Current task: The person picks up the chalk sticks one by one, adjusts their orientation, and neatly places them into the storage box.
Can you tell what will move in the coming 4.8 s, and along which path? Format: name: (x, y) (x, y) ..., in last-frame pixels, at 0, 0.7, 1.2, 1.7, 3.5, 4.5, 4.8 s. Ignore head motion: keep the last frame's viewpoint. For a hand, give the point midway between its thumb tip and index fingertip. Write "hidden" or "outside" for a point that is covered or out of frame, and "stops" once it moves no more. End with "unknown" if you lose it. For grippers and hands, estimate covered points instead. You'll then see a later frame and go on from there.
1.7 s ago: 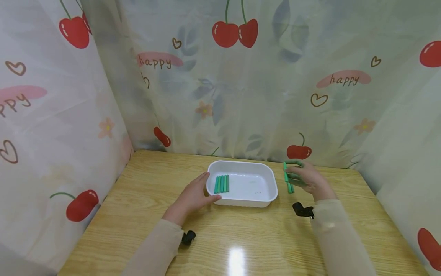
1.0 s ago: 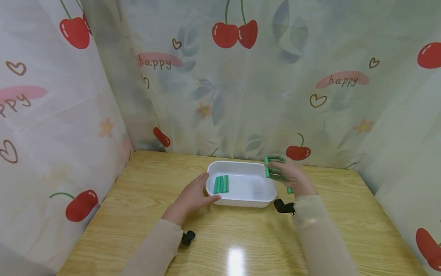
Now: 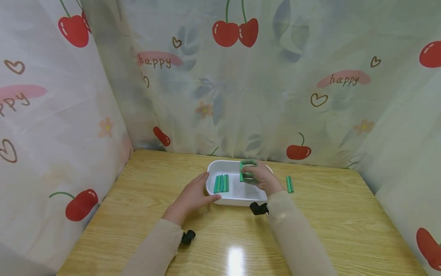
green chalk stick: (241, 172) (234, 179) (232, 182) stops
right hand: (241, 165) (235, 174) (233, 177) (233, 176) (275, 167) (289, 167) (291, 170)

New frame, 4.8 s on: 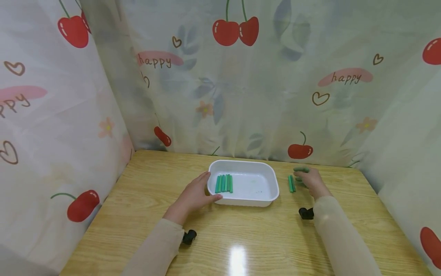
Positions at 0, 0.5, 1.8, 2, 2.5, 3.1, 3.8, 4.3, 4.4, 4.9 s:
green chalk stick: (293, 183) (293, 183) (297, 188) (297, 187) (298, 180) (288, 171) (270, 168) (253, 167) (250, 169) (243, 174)
right hand: (292, 169) (291, 173) (293, 182) (293, 180) (293, 172) (285, 164) (267, 161) (251, 160) (249, 161) (243, 168)

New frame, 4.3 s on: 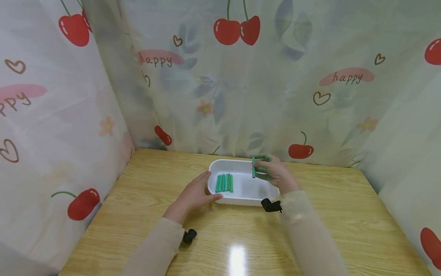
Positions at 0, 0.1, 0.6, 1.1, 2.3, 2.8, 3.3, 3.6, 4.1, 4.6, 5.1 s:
green chalk stick: (254, 167) (251, 168) (243, 174) (239, 179) (234, 184) stops
right hand: (252, 160) (249, 161) (244, 168) (238, 174) (238, 172) (247, 166) (257, 164) (265, 163) (276, 164) (285, 167) (287, 172)

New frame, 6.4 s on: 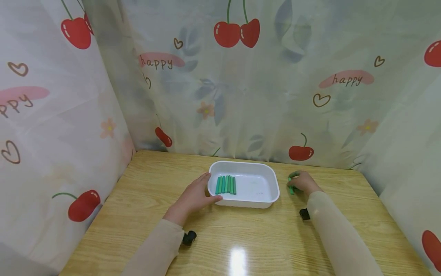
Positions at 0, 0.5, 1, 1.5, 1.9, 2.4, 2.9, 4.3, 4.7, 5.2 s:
green chalk stick: (291, 186) (292, 188) (292, 188) (292, 183) (287, 178) (279, 175) (268, 173) (241, 180) (240, 184) (240, 185)
right hand: (286, 179) (287, 181) (288, 180) (287, 175) (282, 171) (275, 167) (264, 165) (239, 176) stops

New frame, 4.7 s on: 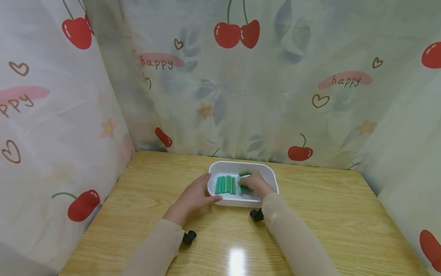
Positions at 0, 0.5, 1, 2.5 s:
right hand: (238, 179) (238, 179) (239, 178) (255, 178)

